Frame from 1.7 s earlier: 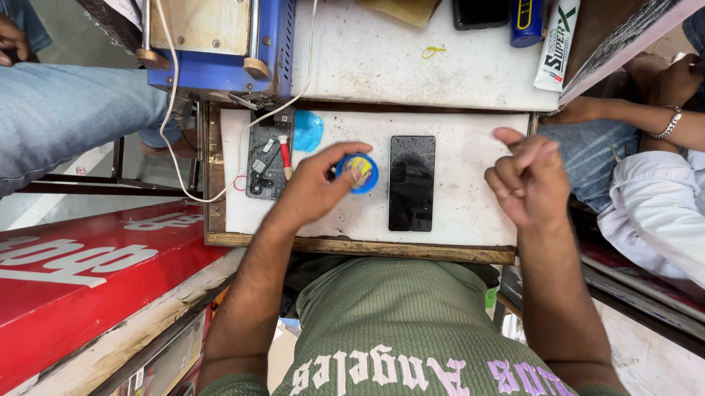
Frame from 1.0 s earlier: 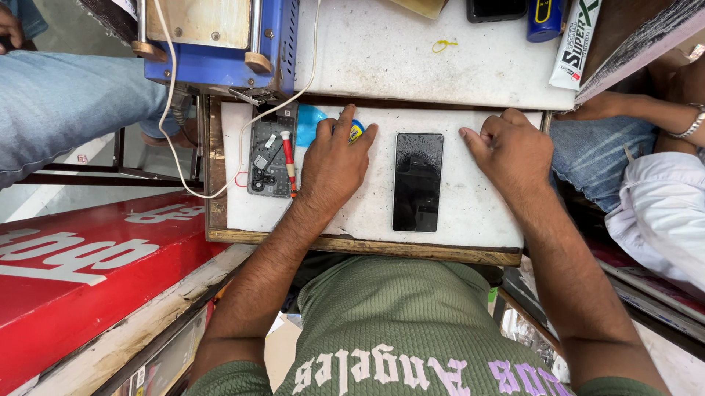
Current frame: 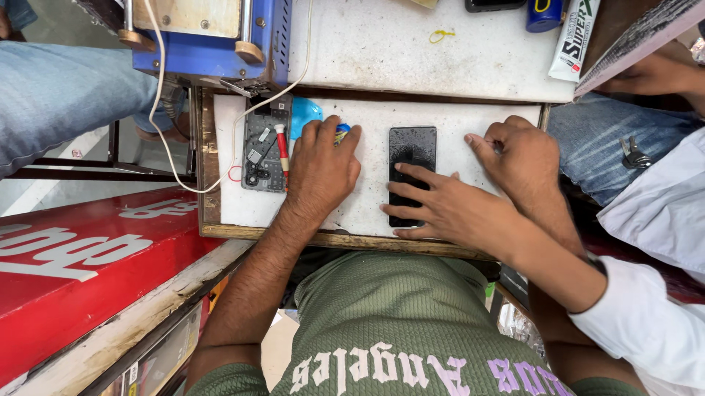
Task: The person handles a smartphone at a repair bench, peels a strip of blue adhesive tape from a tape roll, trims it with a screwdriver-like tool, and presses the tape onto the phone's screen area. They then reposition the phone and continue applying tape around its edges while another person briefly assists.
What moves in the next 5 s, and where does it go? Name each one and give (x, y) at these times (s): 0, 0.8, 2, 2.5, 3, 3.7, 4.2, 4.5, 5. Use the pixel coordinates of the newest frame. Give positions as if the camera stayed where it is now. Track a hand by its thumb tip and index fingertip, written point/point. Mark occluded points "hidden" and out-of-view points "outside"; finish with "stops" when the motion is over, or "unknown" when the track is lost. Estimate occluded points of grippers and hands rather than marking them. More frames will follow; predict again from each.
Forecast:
blue wire spool with yellow label: (340, 133) (341, 152) (266, 168) (276, 174) (312, 175) (304, 180) (283, 190) (268, 199) (324, 170)
left hand: (351, 158)/(355, 127) (344, 153)/(342, 122) (270, 150)/(276, 142) (282, 162)/(288, 154) (312, 167)/(316, 161) (309, 166)/(311, 164) (285, 178)/(284, 170) (271, 184)/(273, 178) (330, 170)/(322, 169)
right hand: (471, 141)/(491, 149) (440, 208)/(402, 213) (436, 199)/(401, 209) (434, 201)/(398, 216) (433, 204)/(395, 224) (418, 216)/(407, 216) (411, 213)/(402, 203) (417, 213)/(410, 209) (407, 219)/(412, 204)

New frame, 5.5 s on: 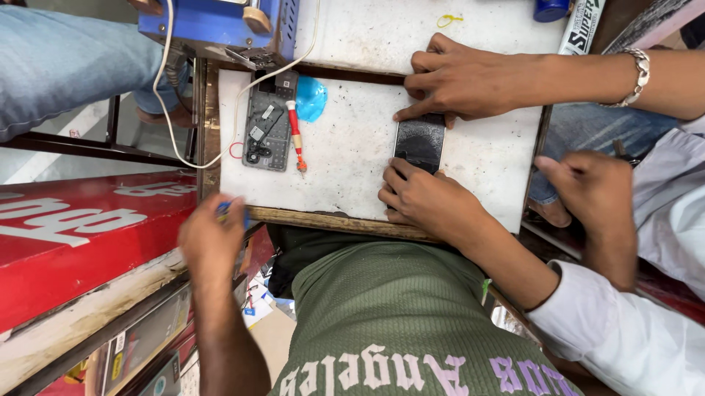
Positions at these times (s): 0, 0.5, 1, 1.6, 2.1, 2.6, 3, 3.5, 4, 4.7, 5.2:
blue wire spool with yellow label: (228, 212) (256, 223) (335, 168) (266, 202) (265, 270) hidden hidden hidden (383, 133) (373, 136) (362, 122)
left hand: (246, 196)/(236, 198) (271, 209)/(263, 210) (343, 170)/(333, 172) (274, 190)/(264, 190) (274, 251)/(269, 260) (257, 302)/(250, 305) (329, 219)/(318, 216) (434, 144)/(431, 129) (383, 136)/(390, 117) (368, 142)/(386, 131) (364, 130)/(368, 107)
right hand: (395, 211)/(398, 189) (389, 218)/(396, 188) (391, 213)/(396, 190) (391, 209)/(394, 181) (393, 212)/(399, 182) (396, 214)/(403, 185) (403, 215)/(410, 195) (398, 199)/(387, 183) (500, 159)/(481, 177) (444, 151)/(459, 151) (482, 126)/(512, 149)

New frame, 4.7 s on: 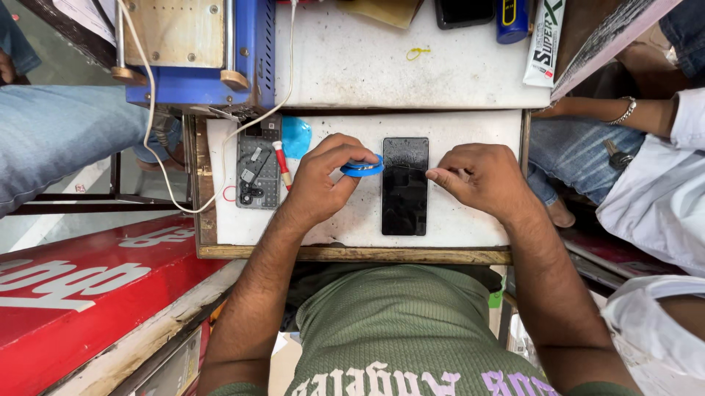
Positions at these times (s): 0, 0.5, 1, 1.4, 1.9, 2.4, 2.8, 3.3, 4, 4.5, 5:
blue wire spool with yellow label: (361, 166) (349, 154) (350, 171) (367, 216) (380, 222) (393, 224) (392, 221) (399, 209) (368, 208) (359, 207) (354, 200)
red screwdriver with white cap: (283, 167) (283, 167) (283, 167) (283, 167) (283, 167) (283, 167) (283, 167) (283, 167) (307, 195) (320, 205) (320, 196)
left hand: (357, 172)/(372, 160) (353, 160)/(354, 138) (348, 176)/(358, 161) (365, 217)/(371, 210) (369, 223)/(388, 214) (382, 226)/(402, 214) (387, 223)/(399, 210) (381, 221)/(381, 196) (336, 207)/(333, 204) (344, 211)/(336, 201) (344, 200)/(333, 192)
right hand: (433, 172)/(448, 170) (467, 143)/(500, 162) (542, 153)/(537, 178) (493, 191)/(488, 195) (467, 194)/(501, 200) (479, 197)/(483, 210) (428, 222)/(427, 205) (411, 213)/(413, 199) (384, 217)/(387, 204) (363, 224)/(354, 198) (368, 205)/(362, 193)

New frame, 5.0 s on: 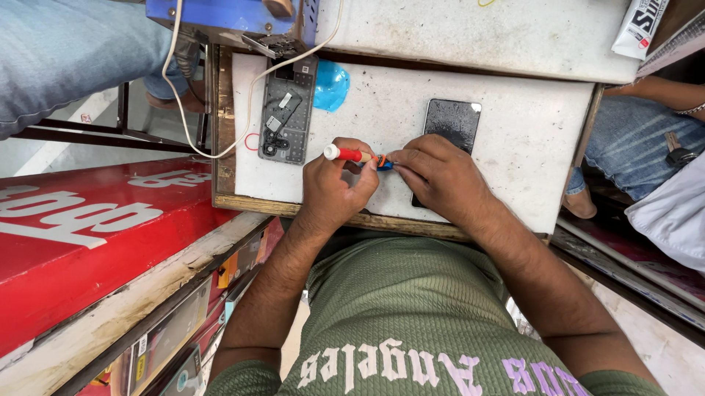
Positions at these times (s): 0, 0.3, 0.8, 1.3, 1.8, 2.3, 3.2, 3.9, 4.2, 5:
blue wire spool with yellow label: (383, 164) (383, 164) (378, 166) (379, 167) (374, 172) (375, 176) (371, 172) (372, 171) (373, 170) (382, 142)
red screwdriver with white cap: (355, 156) (356, 161) (350, 157) (350, 161) (339, 145) (343, 140) (337, 141) (327, 137) (323, 134) (346, 97)
left hand: (373, 163)/(363, 153) (372, 165)/(364, 155) (368, 165)/(358, 156) (368, 167)/(359, 159) (360, 155)/(354, 151) (358, 154)/(362, 152) (349, 149)/(349, 145) (345, 145)/(342, 138) (347, 142)/(342, 137) (368, 106)/(364, 98)
right hand: (397, 171)/(393, 157) (397, 169)/(398, 158) (395, 171)/(397, 163) (394, 169)/(396, 160) (389, 174)/(390, 158) (386, 180)/(385, 153) (386, 174)/(392, 136) (385, 178)/(379, 157) (397, 157)/(396, 156) (649, 121)/(625, 151)

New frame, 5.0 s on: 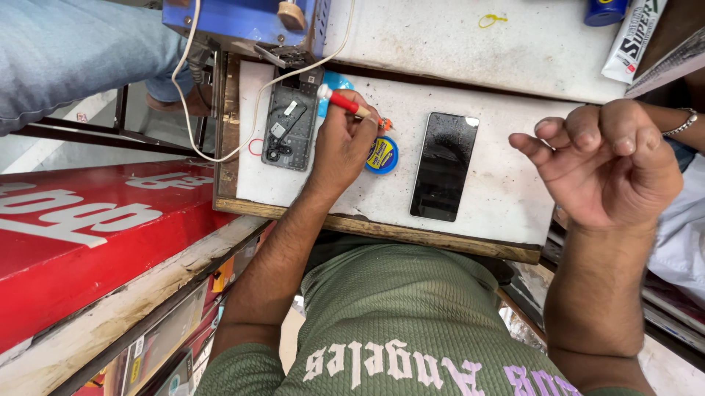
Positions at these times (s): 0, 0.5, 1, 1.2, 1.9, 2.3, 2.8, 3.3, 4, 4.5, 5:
blue wire spool with yellow label: (380, 154) (380, 154) (360, 148) (347, 138) (389, 108) (390, 108) (382, 115) (376, 127) (352, 111) (393, 135) (314, 151)
red screwdriver with white cap: (355, 108) (337, 146) (338, 151) (338, 153) (339, 161) stops
left hand: (370, 116)/(366, 109) (349, 165)/(329, 144) (369, 147)/(370, 128) (358, 140)/(367, 124) (402, 129)/(415, 110) (400, 129)/(413, 110) (397, 135)/(403, 113) (381, 154)/(392, 124) (368, 134)/(370, 114) (405, 144)/(405, 112) (320, 143)/(328, 130)
right hand: (636, 141)/(614, 168) (622, 125)/(600, 150) (551, 154)/(545, 172) (543, 168)/(534, 184) (490, 125)/(505, 124) (490, 126)/(507, 126) (489, 203)/(423, 216) (471, 196)/(427, 213) (468, 200)/(429, 214) (466, 193)/(434, 211) (469, 186)/(432, 206)

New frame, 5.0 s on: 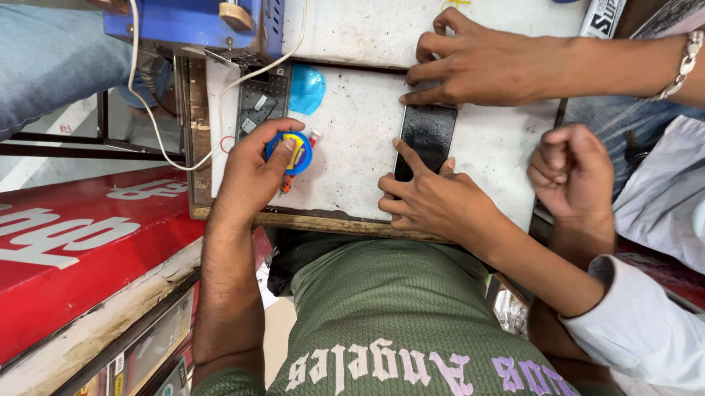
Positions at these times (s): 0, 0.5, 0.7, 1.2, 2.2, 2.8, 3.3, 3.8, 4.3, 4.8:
blue wire spool with yellow label: (289, 152) (338, 140) (265, 148) (278, 153) (231, 185) (206, 204) (238, 194) (271, 184) (281, 154) (292, 166)
left hand: (295, 144)/(302, 129) (337, 129)/(341, 118) (275, 131)/(282, 121) (289, 136)/(292, 128) (238, 165)/(243, 159) (218, 177)/(208, 175) (296, 131)/(289, 129) (285, 176)/(272, 164) (296, 148)/(283, 144) (316, 161)/(301, 146)
right hand: (452, 176)/(417, 198) (454, 181)/(417, 201) (452, 178)/(417, 200) (448, 184)/(415, 202) (452, 183)/(410, 201) (445, 175)/(409, 188) (448, 187)/(403, 202) (462, 178)/(418, 201) (447, 176)/(406, 194) (439, 186)/(404, 187)

